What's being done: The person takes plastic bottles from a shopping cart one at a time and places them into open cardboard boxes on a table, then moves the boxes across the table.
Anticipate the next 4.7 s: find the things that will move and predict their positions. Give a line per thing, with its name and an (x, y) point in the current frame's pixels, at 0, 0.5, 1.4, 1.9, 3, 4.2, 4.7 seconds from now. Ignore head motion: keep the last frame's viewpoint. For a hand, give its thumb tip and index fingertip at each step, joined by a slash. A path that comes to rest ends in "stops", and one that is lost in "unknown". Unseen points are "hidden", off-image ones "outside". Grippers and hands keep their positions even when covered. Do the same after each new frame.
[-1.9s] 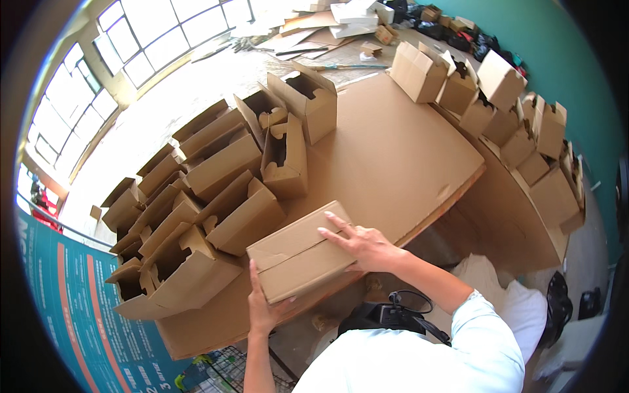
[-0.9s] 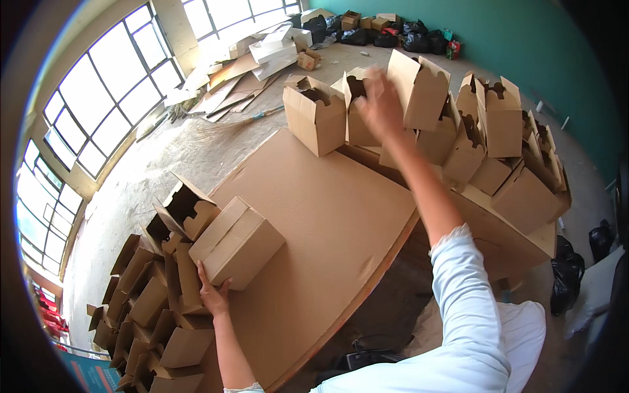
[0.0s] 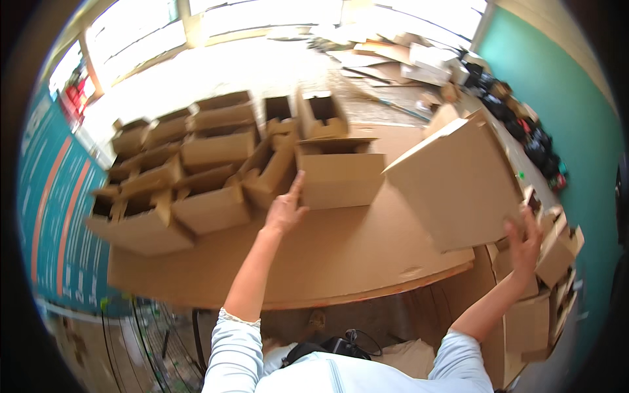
narrow brown cardboard box: (457, 185) (185, 274) (207, 263) (199, 265) (179, 282) (163, 281) (164, 284)
clear plastic bottle with green cap: hidden hidden (199, 368) (206, 377) (205, 285) hidden hidden
left hand: (301, 208)/(298, 171) (143, 324)/(138, 315) (190, 353)/(186, 351) (218, 385)/(208, 382) (198, 303)/(196, 281) (178, 294)/(157, 268) (186, 308)/(177, 266)
right hand: (507, 222)/(519, 209) (219, 291)/(219, 283) (227, 281)/(225, 274) (223, 284)/(220, 276) (214, 305)/(214, 303) (217, 290)/(220, 270) (219, 303)/(203, 262)

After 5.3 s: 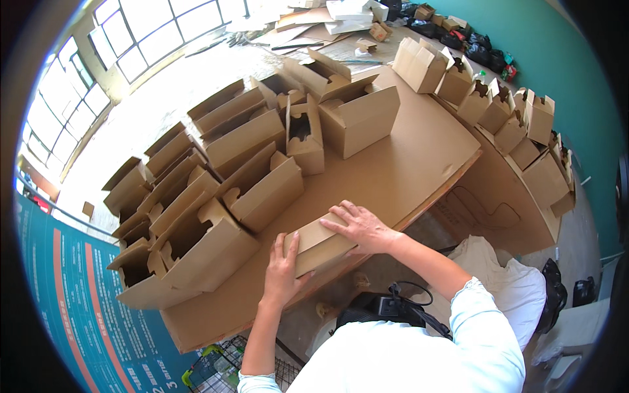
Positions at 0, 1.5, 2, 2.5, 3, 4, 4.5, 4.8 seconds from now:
narrow brown cardboard box: (319, 244) (410, 101) (395, 88) (402, 92) stops
wide brown cardboard box: (420, 66) (422, 61) (472, 67) (473, 134) (306, 279) (316, 239) (300, 254) (315, 254)
clear plastic bottle with green cap: (249, 362) (249, 362) (249, 362) (249, 362) (249, 362) (259, 359) outside (188, 376)
left hand: (310, 273)/(297, 233) (411, 138)/(393, 107) (405, 112)/(378, 94) (381, 174)/(371, 167) outside (259, 353)/(264, 356) outside/(232, 392) (182, 391)/(179, 350)
right hand: (350, 251)/(322, 219) (409, 69)/(416, 62) (464, 92)/(468, 93) (483, 172)/(480, 166) (376, 230)/(375, 221) (408, 214)/(404, 205) (383, 235)/(381, 225) (371, 240)/(367, 226)

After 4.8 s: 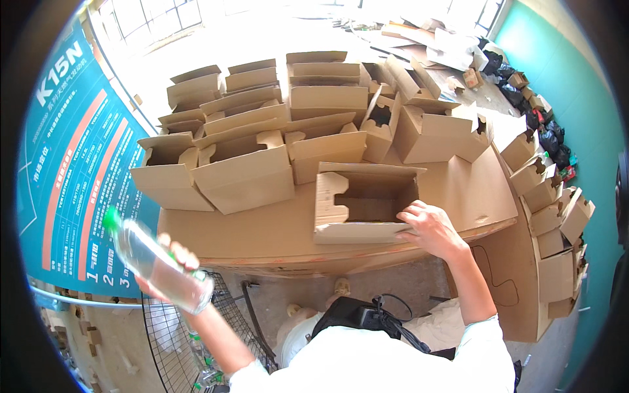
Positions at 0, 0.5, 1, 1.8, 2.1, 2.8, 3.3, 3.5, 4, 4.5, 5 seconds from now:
wide brown cardboard box: (367, 203) (405, 194) (406, 181) (360, 203) (395, 209) (374, 209) (352, 197) (374, 196) (407, 177) (411, 168) (362, 200)
clear plastic bottle with green cap: (159, 263) (371, 212) (351, 215) hidden hidden hidden (348, 210) (348, 210) hidden hidden hidden
clear plastic bottle with green cap: (194, 290) (194, 290) (194, 290) (194, 290) (206, 292) (201, 318) (182, 227) (350, 137) (361, 218) (366, 196) hidden
left hand: (140, 278)/(165, 239) (358, 231)/(357, 203) (331, 219)/(329, 218) (181, 299)/(184, 299) (209, 293)/(211, 296) (199, 313)/(205, 313) (162, 249)/(180, 200) (373, 168)/(355, 126) (349, 241)/(351, 219) (356, 215)/(345, 201) (319, 216)/(312, 178)
right hand: (400, 236)/(404, 222) (408, 241)/(415, 236) (401, 240)/(406, 236) (426, 214)/(427, 203) (448, 216)/(446, 206) (435, 226)/(432, 218) (399, 228)/(406, 220) (399, 226)/(407, 221) (396, 227)/(405, 226) (391, 228)/(396, 201) (376, 213)/(370, 179)

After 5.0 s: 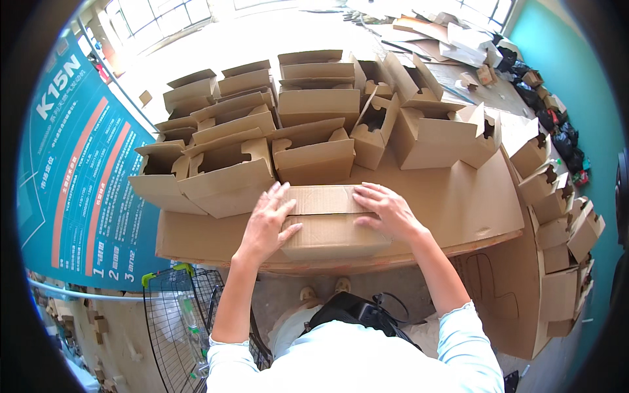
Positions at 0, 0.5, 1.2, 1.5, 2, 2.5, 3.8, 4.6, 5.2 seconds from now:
wide brown cardboard box: (329, 221) (331, 220) (438, 209) (482, 181) (488, 172) stops
small brown cardboard box: (539, 185) (539, 185) (539, 185) (539, 185) (539, 185) (537, 191) (311, 245) (346, 213) (407, 214)
clear plastic bottle with green label: (186, 312) (186, 312) (186, 312) (186, 312) (186, 312) (186, 312) (186, 312) (186, 312) (200, 311)
left hand: (299, 228)/(292, 190) (286, 259)/(305, 191) (395, 243)/(412, 187) (458, 204)/(466, 160) (457, 192)/(465, 151) (457, 192)/(465, 152) (285, 275)/(267, 245) (183, 320)/(178, 318) (208, 314)/(195, 315)
right hand: (359, 227)/(354, 190) (365, 252)/(351, 201) (458, 233)/(452, 194) (495, 199)/(494, 168) (517, 179)/(529, 157) (533, 194)/(540, 189) (384, 233)/(368, 226) (401, 219)/(397, 205) (446, 220)/(442, 212)

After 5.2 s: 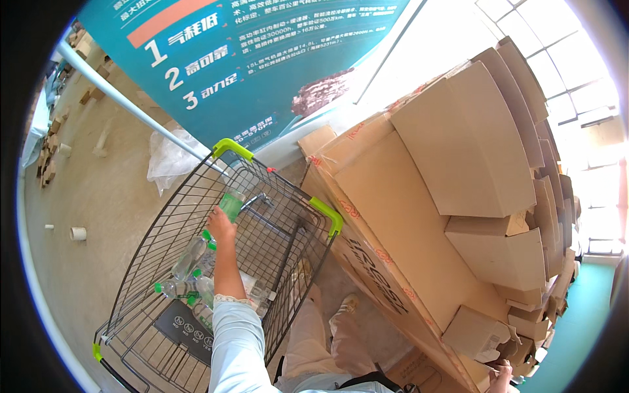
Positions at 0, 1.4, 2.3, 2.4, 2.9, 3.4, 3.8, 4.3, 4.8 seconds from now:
small brown cardboard box: (482, 339) (480, 334) (489, 329) (490, 329) (476, 328) (494, 334) (510, 330) stops
clear plastic bottle with green label: (227, 209) (470, 331) hidden hidden hidden hidden hidden hidden hidden
left hand: (236, 226)/(218, 211) (465, 348)/(479, 324) (479, 329)/(497, 311) (484, 326)/(509, 309) (458, 340)/(499, 312) (479, 340)/(512, 325) (497, 333)/(523, 321) stops
right hand: (496, 369)/(496, 361) (473, 366)/(472, 365) (491, 343)/(515, 335) (495, 338)/(521, 330) (464, 348)/(499, 324) (487, 352)/(509, 338) (518, 375)/(524, 373) (521, 351)/(531, 351) (529, 365)/(530, 368)

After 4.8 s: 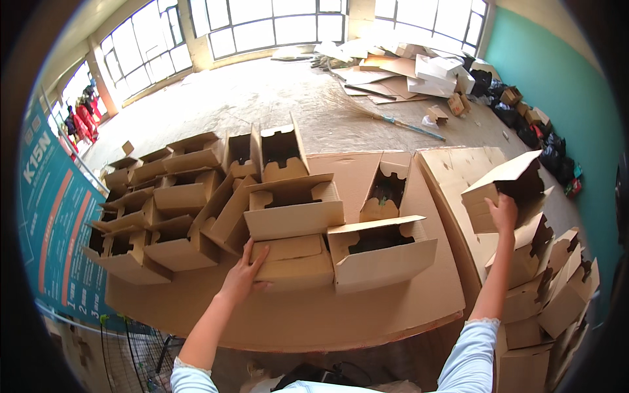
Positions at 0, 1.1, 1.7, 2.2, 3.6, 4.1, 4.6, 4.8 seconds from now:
brown cardboard box: (504, 195) (152, 323) (158, 318) (177, 307) (174, 309) (166, 311) (163, 303) (161, 300)
clear plastic bottle with green cap: hidden (136, 379) (136, 379) (136, 379) (98, 355) (167, 305) (211, 298) (203, 299)
left hand: (266, 287)/(266, 248) (140, 341)/(117, 314) (159, 335)/(159, 335) (129, 336)/(124, 329) (97, 359)/(101, 345) (163, 326)/(163, 295) (196, 294)/(195, 293) (190, 295)/(192, 294)
right hand: (485, 198)/(495, 197) (193, 348)/(163, 344) (204, 329)/(176, 317) (213, 326)/(209, 320) (208, 338)/(208, 336) (197, 342)/(202, 339) (195, 337)/(195, 333) (197, 333)/(195, 331)

